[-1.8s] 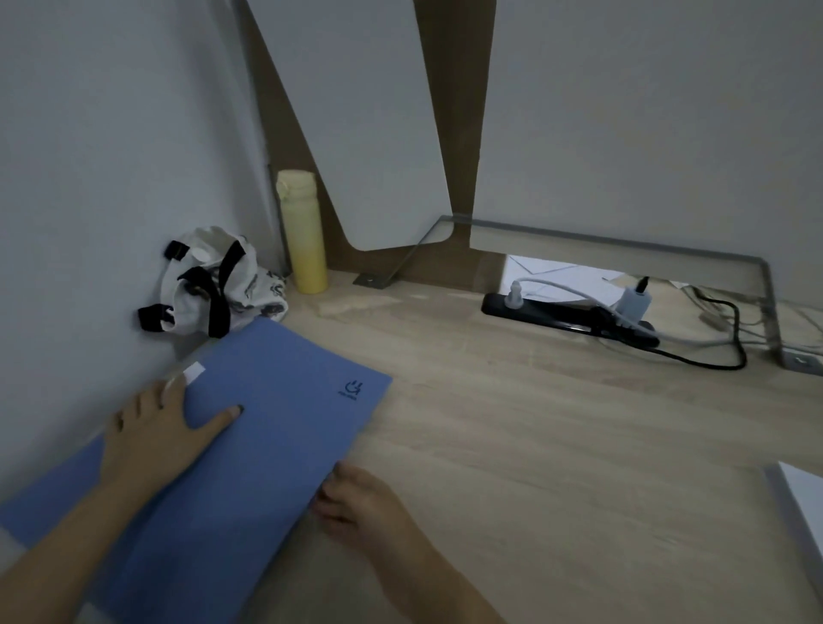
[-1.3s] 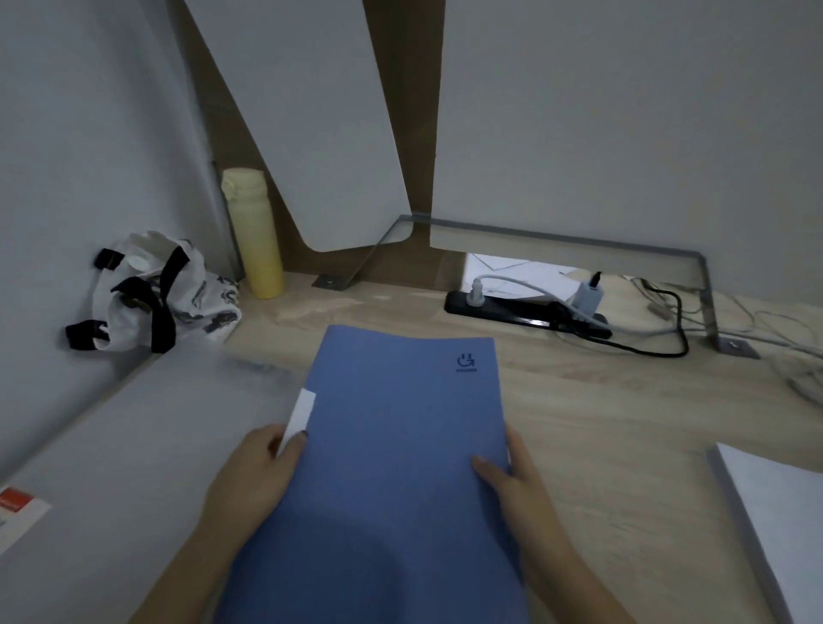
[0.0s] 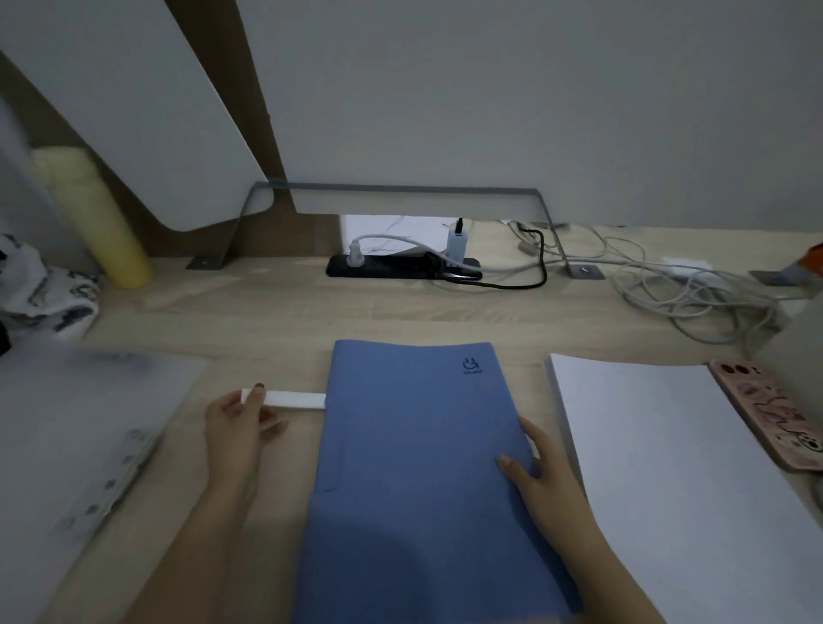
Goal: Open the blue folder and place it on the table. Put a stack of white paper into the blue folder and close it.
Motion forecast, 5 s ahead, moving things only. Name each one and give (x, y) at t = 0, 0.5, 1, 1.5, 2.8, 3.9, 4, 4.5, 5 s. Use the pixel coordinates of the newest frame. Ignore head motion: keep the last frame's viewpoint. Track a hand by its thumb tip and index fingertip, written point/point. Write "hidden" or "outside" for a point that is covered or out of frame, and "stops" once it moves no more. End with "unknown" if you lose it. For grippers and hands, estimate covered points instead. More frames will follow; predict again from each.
blue folder: (418, 470) (434, 470) (416, 481) (329, 473) (365, 477) (354, 476) stops
left hand: (260, 388)/(257, 394) (375, 472)/(330, 432) (316, 432)/(360, 443) (205, 546)/(197, 473) (363, 459)/(342, 431) (586, 484)/(598, 494) (588, 481)/(607, 487) (601, 501)/(622, 484) (620, 502)/(633, 477)

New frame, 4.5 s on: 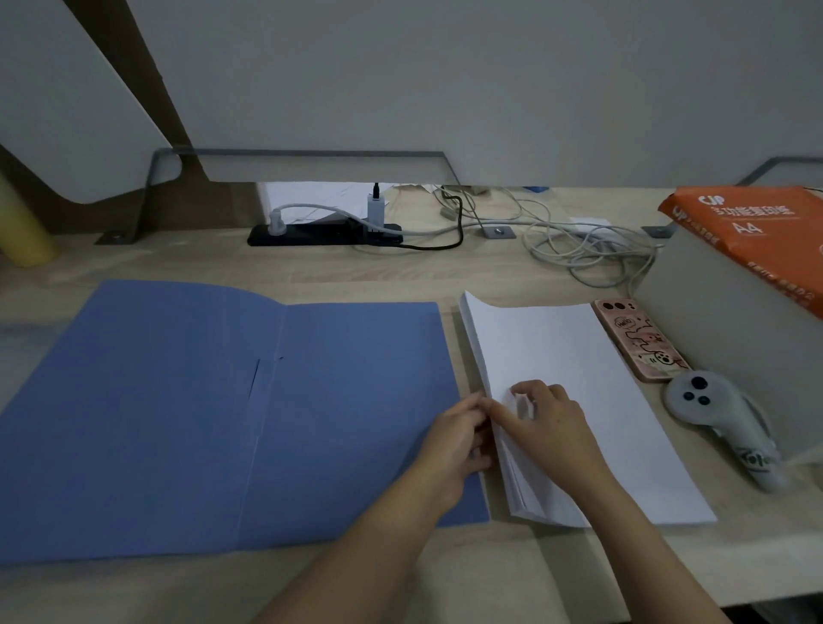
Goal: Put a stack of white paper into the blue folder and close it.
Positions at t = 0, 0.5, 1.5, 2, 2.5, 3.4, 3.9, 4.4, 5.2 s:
blue folder: (264, 414) (264, 414) (264, 414) (264, 414) (264, 414) (264, 414) (264, 414) (179, 406) (337, 373)
sheaf of white paper: (566, 399) (565, 400) (567, 401) (568, 400) (566, 400) (398, 391) (381, 391) (377, 394) (408, 449)
left hand: (482, 414)/(503, 400) (494, 410)/(506, 390) (503, 402)/(491, 393) (511, 415)/(480, 374) (493, 411)/(485, 391) (286, 411)/(300, 388) (175, 546)/(188, 581) (210, 516)/(192, 477) (233, 514)/(239, 442)
right hand: (486, 397)/(511, 379) (494, 395)/(507, 383) (524, 394)/(509, 392) (528, 398)/(510, 393) (526, 396)/(510, 391) (455, 452)/(441, 435) (423, 438)/(420, 419) (418, 439)/(413, 423) (467, 382)/(398, 406)

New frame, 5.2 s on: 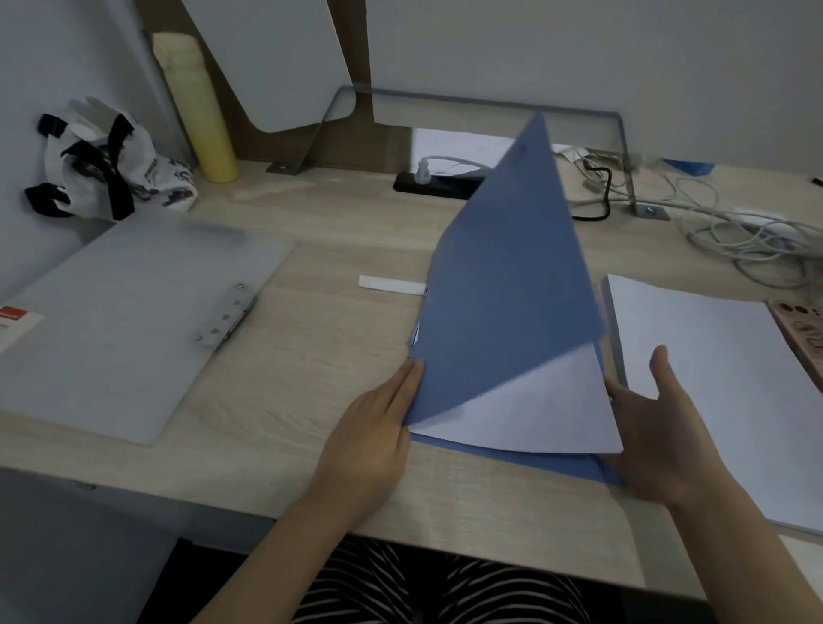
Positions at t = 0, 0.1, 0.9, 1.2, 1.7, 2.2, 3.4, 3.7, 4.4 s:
blue folder: (502, 315) (530, 333) (499, 358) (456, 353) (457, 375) (455, 374) (468, 358) (453, 365) (345, 360)
sheaf of white paper: (540, 405) (549, 438) hidden hidden hidden hidden hidden hidden hidden
left hand: (410, 415)/(420, 355) (427, 429)/(427, 364) (407, 372)/(409, 380) (364, 392)/(379, 388) (352, 347)/(353, 365) (368, 345)/(381, 359) (377, 295)/(357, 314) (363, 314)/(375, 323) (303, 344)/(282, 324)
right hand: (656, 344)/(562, 356) (682, 345)/(582, 358) (573, 383)/(559, 396) (536, 369)/(541, 367) (520, 387)/(516, 369) (520, 387)/(516, 368) (533, 386)/(528, 347) (523, 385)/(516, 347) (423, 358)/(446, 320)

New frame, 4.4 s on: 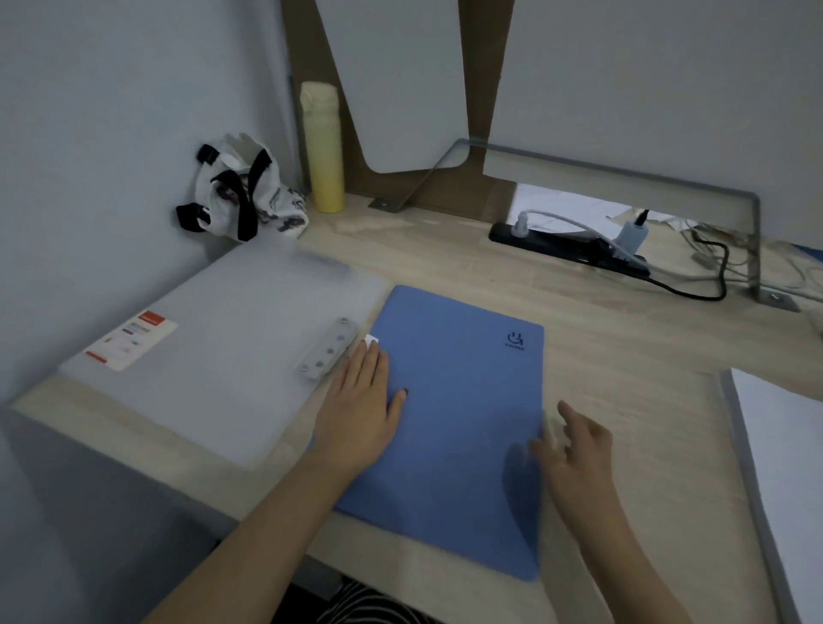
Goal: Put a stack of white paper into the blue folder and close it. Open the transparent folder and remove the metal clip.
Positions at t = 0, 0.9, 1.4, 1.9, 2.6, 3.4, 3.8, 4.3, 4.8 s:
blue folder: (444, 418) (420, 394) stops
transparent folder with metal clips: (231, 341) (247, 341) (340, 328) (571, 431) (562, 366) (437, 393) (438, 393) (437, 390) (436, 385)
left hand: (403, 393)/(378, 364) (172, 296)/(146, 341) (235, 306)/(229, 316) (488, 402)/(474, 418) (467, 310)/(482, 320) (250, 364)/(276, 362) (259, 334)/(281, 334) (263, 341)/(285, 340) (290, 248)/(294, 298)
right hand: (527, 434)/(552, 394) (293, 394)/(311, 349) (446, 389)/(452, 345) (681, 503)/(696, 472) (663, 322)/(633, 264) (424, 380)/(448, 341) (429, 383)/(448, 341) stops

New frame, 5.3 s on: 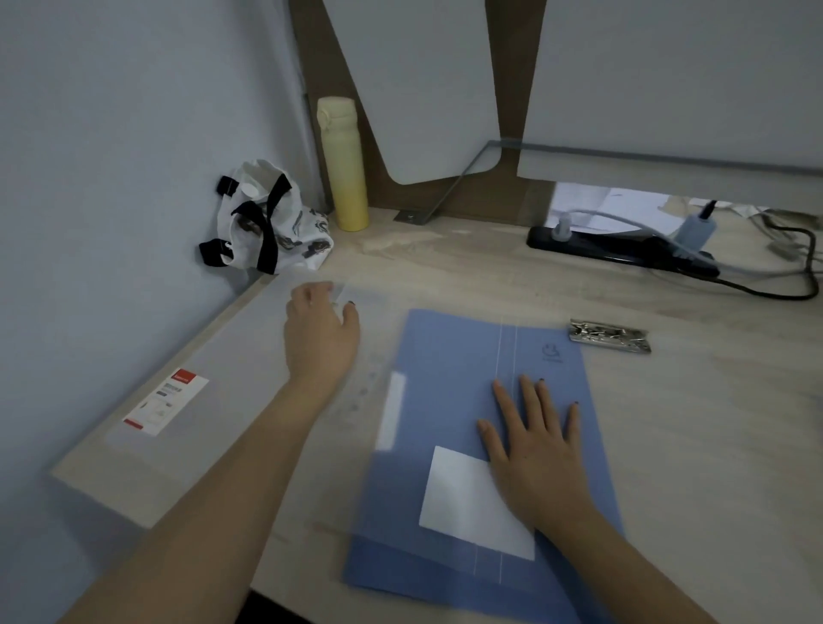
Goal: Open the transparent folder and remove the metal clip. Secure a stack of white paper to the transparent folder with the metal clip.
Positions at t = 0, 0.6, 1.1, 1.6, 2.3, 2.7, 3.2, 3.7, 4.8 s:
left hand: (346, 302)/(329, 285) (575, 391)/(546, 337) (576, 386)/(546, 343) (579, 390)/(546, 339) (732, 455)/(709, 410) outside outside outside outside
right hand: (493, 429)/(497, 372) (583, 357)/(593, 325) (579, 336)/(570, 319) (668, 326)/(671, 315) outside outside outside outside outside

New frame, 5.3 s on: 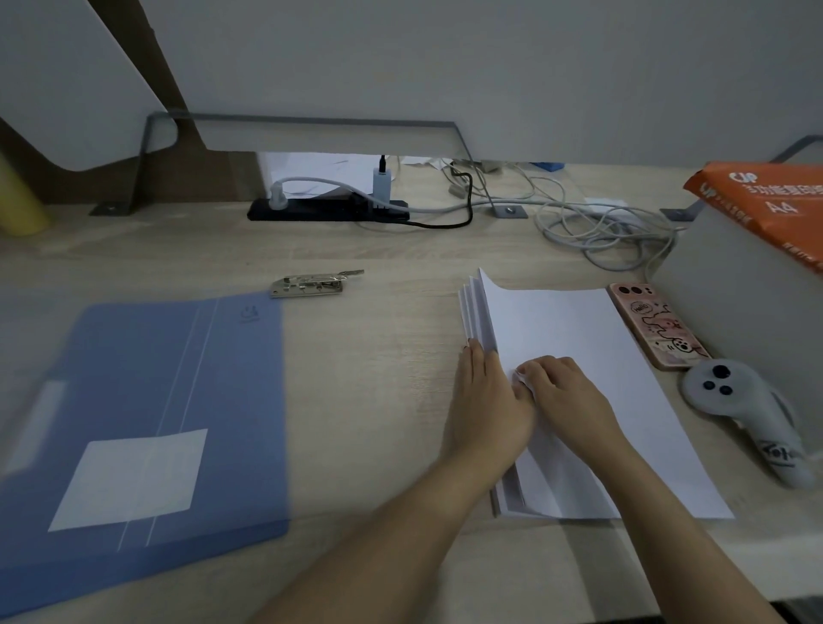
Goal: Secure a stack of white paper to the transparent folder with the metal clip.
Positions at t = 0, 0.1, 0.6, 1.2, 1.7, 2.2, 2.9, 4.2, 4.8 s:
sheaf of white paper: (581, 389) (582, 389) (578, 387) (348, 383) (314, 403) (317, 397) (317, 389) (312, 401) (318, 401)
left hand: (520, 375)/(494, 341) (517, 375)/(492, 338) (507, 375)/(503, 361) (252, 361)/(265, 343) (188, 382)/(193, 401) (191, 375)/(197, 391) (194, 370)/(189, 387) (265, 377)/(252, 346) (265, 374)/(255, 345)
right hand: (529, 366)/(518, 373) (532, 366)/(518, 376) (532, 366)/(520, 361) (425, 332)/(422, 343) (379, 358)/(368, 367) (380, 352)/(379, 355) (383, 342)/(388, 348) (327, 273)/(301, 256) (283, 289)/(278, 270)

